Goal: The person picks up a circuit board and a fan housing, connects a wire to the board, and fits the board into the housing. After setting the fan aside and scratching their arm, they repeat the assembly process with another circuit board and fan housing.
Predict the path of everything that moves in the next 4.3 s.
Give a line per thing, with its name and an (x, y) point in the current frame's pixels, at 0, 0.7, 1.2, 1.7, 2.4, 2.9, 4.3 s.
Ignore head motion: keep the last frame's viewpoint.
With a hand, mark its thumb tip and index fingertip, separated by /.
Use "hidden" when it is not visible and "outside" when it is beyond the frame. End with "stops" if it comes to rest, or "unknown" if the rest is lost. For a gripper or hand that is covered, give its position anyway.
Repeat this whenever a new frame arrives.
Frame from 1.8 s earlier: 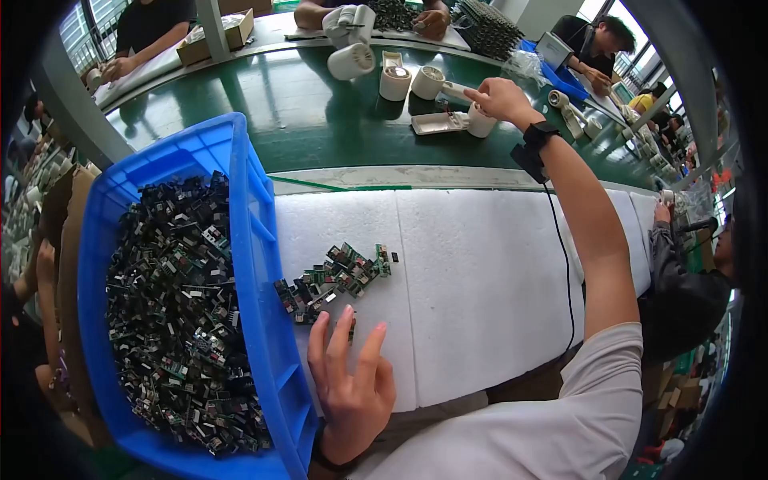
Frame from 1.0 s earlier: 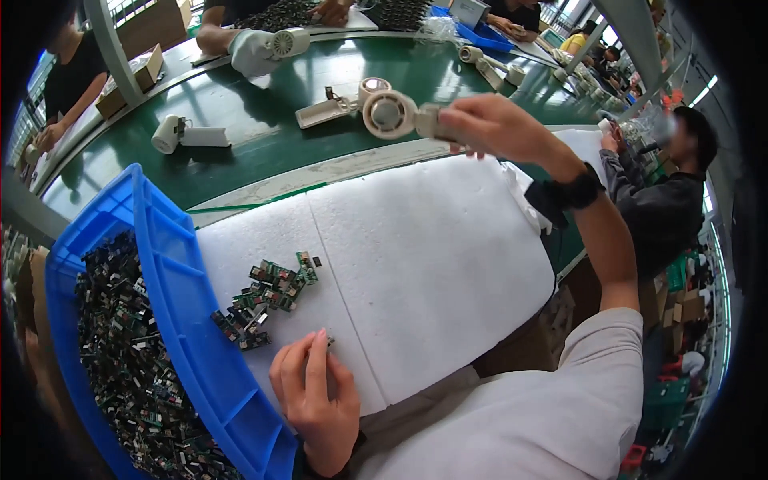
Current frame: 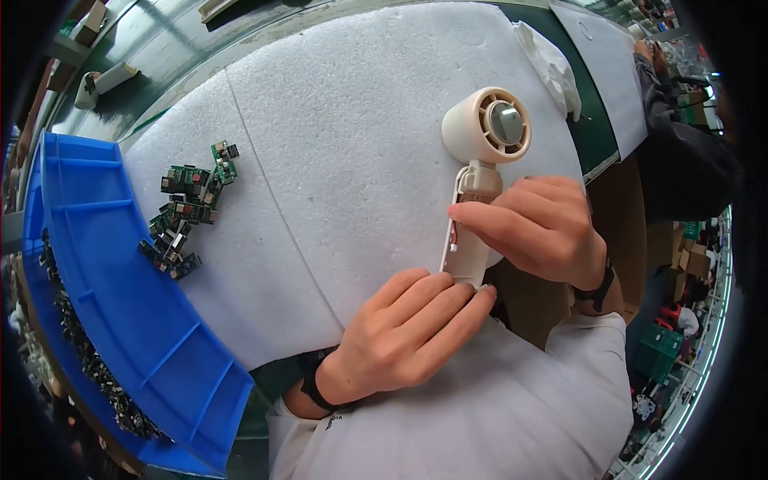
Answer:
cream handheld fan housing: (482, 158) (478, 183) (481, 199) (481, 203) (491, 208) (490, 209) (477, 206)
small green circuit board: hidden (405, 249) (443, 243) (456, 256) (483, 279) (498, 288) (480, 273)
left hand: (462, 301)/(481, 291) (398, 261)/(398, 230) (418, 260)/(431, 226) (418, 269)/(442, 235) (447, 302)/(471, 264) (454, 310)/(486, 282) (431, 297)/(464, 271)
right hand: (475, 229)/(462, 214) (448, 229)/(448, 214) (459, 261)/(462, 241) (466, 269)/(468, 249) (483, 306)/(488, 270) (482, 310)/(487, 272) (506, 314)/(499, 262)

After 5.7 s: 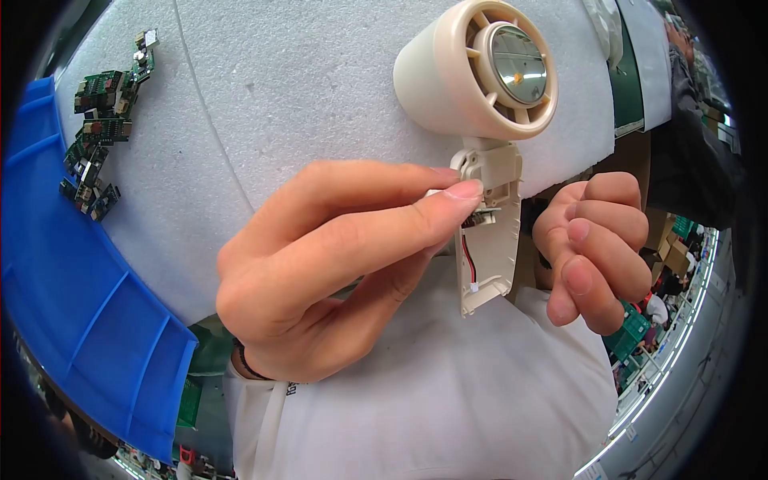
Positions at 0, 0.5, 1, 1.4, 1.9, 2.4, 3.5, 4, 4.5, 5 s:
cream handheld fan housing: (485, 126) (487, 127) (485, 123) (505, 127) (494, 122) (474, 121) outside hidden hidden hidden
small green circuit board: (480, 217) (477, 213) (467, 203) (452, 204) (447, 201) (437, 200) outside hidden hidden hidden
small green circuit board: hidden hidden hidden hidden hidden hidden hidden hidden (140, 149) (173, 197)
left hand: (395, 234)/(461, 204) (394, 235)/(454, 200) (393, 229)/(442, 191) (406, 228)/(446, 192) (404, 224)/(440, 187) (397, 212)/(437, 195) (152, 146)/(119, 115) (152, 164)/(128, 132) (157, 157)/(120, 136) (176, 211)/(142, 189)
right hand: (546, 339)/(568, 268) (499, 223)/(513, 210) (465, 248)/(450, 256) (497, 238)/(498, 225) (476, 207)/(488, 192) (468, 199)/(469, 189) outside unknown

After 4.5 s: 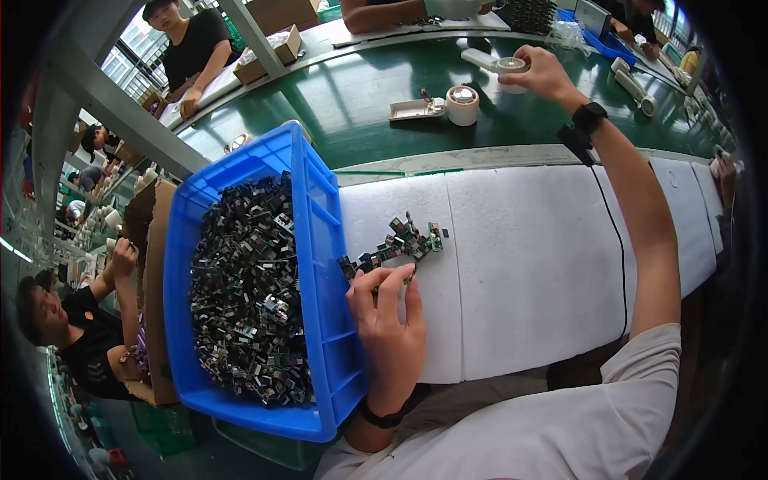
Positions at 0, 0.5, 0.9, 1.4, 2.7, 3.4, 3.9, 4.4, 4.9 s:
cream handheld fan housing: (502, 67) (577, 286) (554, 287) (551, 293) (551, 297) stops
small green circuit board: (408, 277) (439, 309) hidden hidden (505, 331) (512, 336) (517, 335) stops
left hand: (411, 286)/(404, 265) (428, 316)/(435, 298) (503, 390)/(539, 375) (506, 405)/(542, 380) (497, 342)/(511, 314) (506, 352)/(516, 319) (514, 346)/(519, 318) (501, 343)/(515, 317) (505, 341)/(522, 317)
right hand: (503, 81)/(513, 52) (585, 221)/(572, 252) (556, 299)/(565, 266) (533, 343)/(527, 322) (532, 334)/(528, 325) (534, 341)/(534, 332) (529, 342)/(532, 328) (536, 343)/(536, 331) (536, 340)/(535, 326)

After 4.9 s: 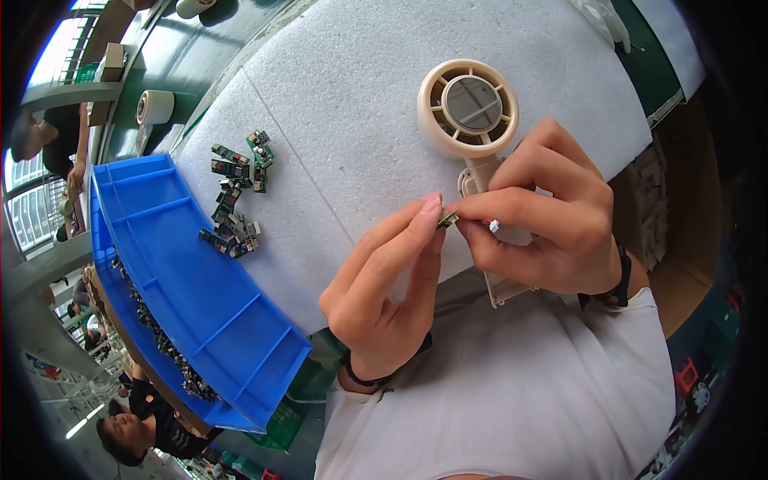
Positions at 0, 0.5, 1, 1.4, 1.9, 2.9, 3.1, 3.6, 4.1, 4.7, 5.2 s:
small green circuit board: (446, 218) (457, 192) (456, 204) (450, 207) (453, 206) (447, 201) (448, 201) (449, 199) (451, 198) (463, 206) (466, 211)
left hand: (434, 233)/(432, 200) (426, 214)/(435, 184) (447, 227)/(434, 192) (439, 230)/(423, 194) stops
right hand: (482, 218)/(461, 207) (475, 206)/(464, 192) (488, 219)/(476, 197) (484, 246)/(473, 220) (491, 233)/(477, 209) (481, 231)/(462, 214) (478, 227)/(462, 213) (484, 229)/(477, 219) (502, 185)/(489, 169) (494, 190)/(474, 182) (487, 205)/(470, 193)

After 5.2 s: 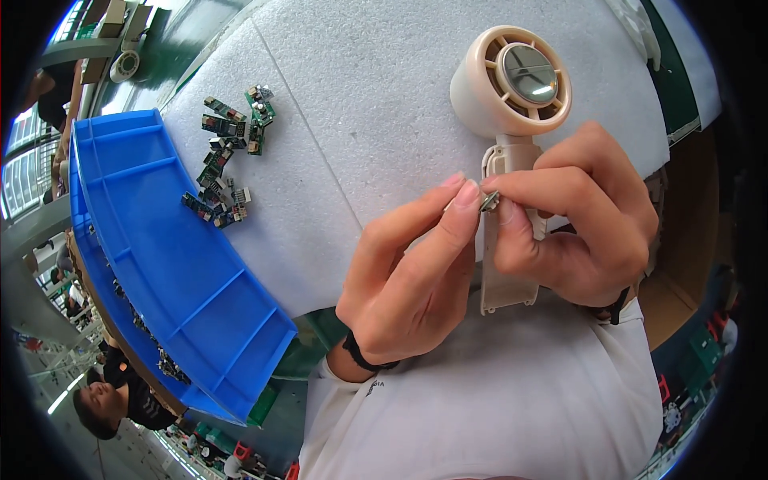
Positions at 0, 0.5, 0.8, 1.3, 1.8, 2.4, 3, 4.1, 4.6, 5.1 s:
cream handheld fan housing: (511, 132) (517, 134) (485, 124) (401, 21) outside stops
cream handheld fan housing: hidden hidden hidden outside outside outside (517, 138) (539, 149) (541, 149) (550, 132)
small green circuit board: (490, 200) (491, 211) (490, 186) (371, 71) outside outside hidden hidden hidden hidden
small green circuit board: hidden hidden hidden hidden (263, 189) (311, 187) (453, 219) (499, 266) (459, 197) (475, 194)
left hand: (461, 217)/(473, 190) (467, 219)/(472, 200) (462, 215)/(463, 188) (278, 216)/(253, 186) (290, 217)/(270, 181) (327, 210)/(305, 184) (455, 263)/(458, 236) (487, 303)/(509, 285) (448, 241)/(475, 221) (459, 222)/(453, 171)
right hand: (516, 197)/(505, 182) (503, 213)/(496, 191) (508, 206)/(501, 171) (448, 6)/outside outside unknown

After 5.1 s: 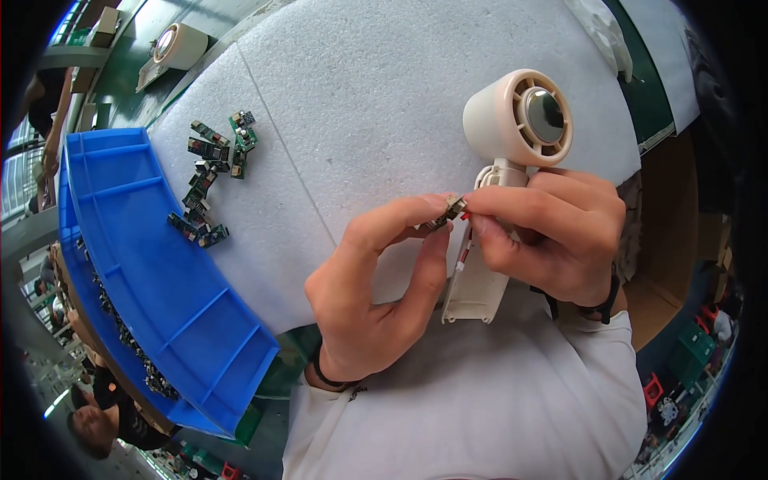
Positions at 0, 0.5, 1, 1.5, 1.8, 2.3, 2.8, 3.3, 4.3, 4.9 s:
cream handheld fan housing: (510, 158) (519, 152) (513, 154) (506, 163) (487, 166) (481, 169) (478, 172) (484, 173) (492, 170) (438, 187)
small green circuit board: (445, 215) (445, 210) (443, 218) (454, 225) (452, 221) (447, 212) (441, 213) (441, 214) (456, 232) (441, 229)
left hand: (431, 241)/(423, 195) (433, 227)/(425, 172) (423, 230)/(429, 197) (428, 231)/(440, 206) (418, 228)/(430, 205) (431, 234)/(430, 192) (412, 234)/(418, 195) (427, 234)/(424, 195) (433, 240)/(443, 217) (404, 246)/(411, 218)
right hand: (489, 216)/(474, 200) (479, 217)/(467, 194) (476, 219)/(464, 202) (476, 235)/(460, 210) (473, 234)/(451, 207) (499, 254)/(469, 239) (472, 272)/(449, 262) (494, 252)/(482, 244) (474, 228)/(468, 221) (476, 161)/(484, 89)

